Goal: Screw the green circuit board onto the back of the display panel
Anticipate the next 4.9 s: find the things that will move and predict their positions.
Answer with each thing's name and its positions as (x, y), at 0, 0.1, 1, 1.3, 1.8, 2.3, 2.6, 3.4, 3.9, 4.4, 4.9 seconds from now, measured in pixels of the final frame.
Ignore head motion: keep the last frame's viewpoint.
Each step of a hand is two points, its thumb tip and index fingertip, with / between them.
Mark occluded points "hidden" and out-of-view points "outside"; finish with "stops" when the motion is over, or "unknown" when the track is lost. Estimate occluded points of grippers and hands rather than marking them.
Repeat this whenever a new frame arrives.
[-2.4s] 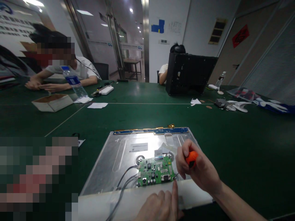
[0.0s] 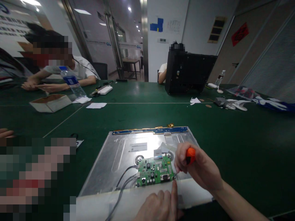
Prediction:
orange-handled screwdriver: (189, 158) (189, 159) (191, 160) (188, 161) (186, 158) (190, 161) (190, 160) (192, 161) (193, 162) (189, 160) (183, 167)
right hand: (197, 150)/(184, 162) (197, 149)/(184, 157) (204, 151)/(188, 163) (194, 161)/(185, 161) (194, 147)/(184, 156) (199, 149)/(186, 167) (198, 163)/(188, 157) (204, 150)/(186, 167) (208, 155)/(186, 171) (181, 167)/(186, 165) (179, 171)/(182, 170)

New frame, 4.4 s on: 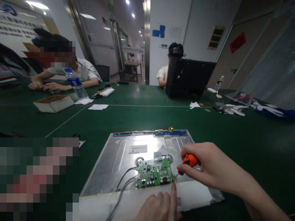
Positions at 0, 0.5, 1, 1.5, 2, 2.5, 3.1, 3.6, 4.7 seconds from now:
orange-handled screwdriver: (188, 162) (183, 168) (182, 167) (182, 172) stops
left hand: (177, 212)/(174, 184) (177, 211)/(173, 188) (172, 181)/(172, 173) (172, 179)/(175, 173) stops
right hand: (180, 168)/(185, 167) (179, 172)/(181, 171) (183, 172)/(180, 170) (184, 175)/(180, 175) (185, 178)/(181, 176) (189, 178)/(182, 176) (189, 177)/(182, 174) (188, 175)/(182, 176) (187, 173)/(182, 173)

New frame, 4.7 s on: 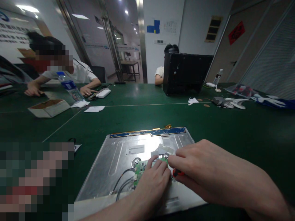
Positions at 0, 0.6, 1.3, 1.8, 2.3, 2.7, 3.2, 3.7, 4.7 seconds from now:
orange-handled screwdriver: (177, 173) (177, 173) (176, 171) (176, 172) (176, 171) (186, 165) (197, 155) (202, 174) (217, 148)
silver display panel: (145, 168) (145, 168) (145, 168) (145, 168) (145, 168) (145, 168) (145, 168) (151, 169) (202, 155)
left hand: (169, 177)/(172, 173) (170, 176)/(171, 173) (170, 177)/(171, 173) (171, 176)/(172, 172) (170, 179)/(171, 174) (169, 183)/(170, 175) (122, 160)/(121, 149) (107, 191)/(103, 175) (177, 195)/(166, 163)
right hand: (181, 174)/(175, 175) (181, 178)/(177, 176) (178, 171)/(176, 172) (179, 178)/(176, 175) (180, 173)/(177, 174) (187, 166)/(187, 166) (197, 154)/(194, 153) (197, 168)/(193, 163) (210, 146)/(208, 145)

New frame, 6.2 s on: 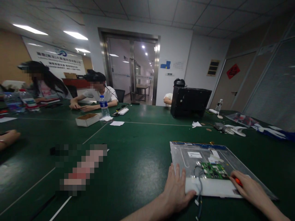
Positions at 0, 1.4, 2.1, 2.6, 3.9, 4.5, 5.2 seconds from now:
orange-handled screwdriver: (237, 181) (239, 169) (235, 168) (223, 168) (258, 169) (237, 172) (179, 186)
silver display panel: (213, 168) (235, 165) (238, 165) (240, 163) (275, 162) (260, 163) (217, 172)
left hand: (196, 194)/(184, 170) (226, 194)/(211, 168) (228, 194)/(212, 167) (224, 186)/(215, 168) outside/(193, 206) outside/(194, 205) (176, 187)/(177, 174)
right hand: (230, 178)/(230, 180) (230, 168)/(229, 166) (228, 165)/(229, 169) (217, 165)/(216, 167) (254, 165)/(256, 173) (232, 169)/(236, 176) (180, 195)/(177, 183)

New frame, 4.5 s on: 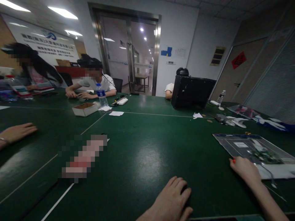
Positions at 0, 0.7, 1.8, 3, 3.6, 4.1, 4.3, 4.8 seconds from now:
orange-handled screwdriver: (235, 162) (178, 175) (161, 208) (177, 160) (168, 153) (155, 152) (154, 153) (153, 162)
silver display panel: (260, 154) (217, 162) (170, 171) (155, 171) stops
left hand: (193, 214)/(193, 192) (176, 176)/(178, 164) (151, 160)/(150, 148) (149, 159)/(151, 160) (152, 159)/(152, 162) (148, 158)/(148, 160) (143, 153)/(144, 155) (143, 155)/(144, 156)
right hand: (231, 159)/(233, 165) (179, 183)/(176, 171) (153, 203)/(152, 180) (174, 160)/(171, 160) (166, 154)/(164, 155) (152, 154)/(150, 155) (151, 155)/(148, 156) (143, 170)/(141, 172)

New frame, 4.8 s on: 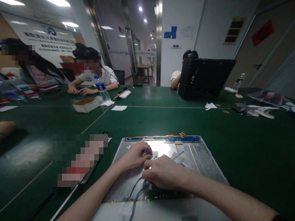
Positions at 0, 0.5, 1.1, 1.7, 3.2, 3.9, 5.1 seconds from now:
orange-handled screwdriver: (161, 167) (154, 163) (187, 162) (194, 175) (193, 174) (207, 166) (209, 157)
green circuit board: (168, 191) (168, 191) (168, 191) (167, 182) (168, 182) (168, 183) (172, 180)
left hand: (149, 156)/(151, 158) (148, 156)/(149, 156) (147, 161)/(147, 159) (145, 179)/(154, 174) (151, 181)/(155, 171) (151, 181)/(155, 171) (157, 155)/(161, 150)
right hand: (150, 178)/(147, 179) (149, 164)/(147, 162) (183, 164)/(175, 160) (185, 183)/(178, 174) (188, 198)/(178, 170) (198, 159)/(188, 153) (199, 138)/(197, 147)

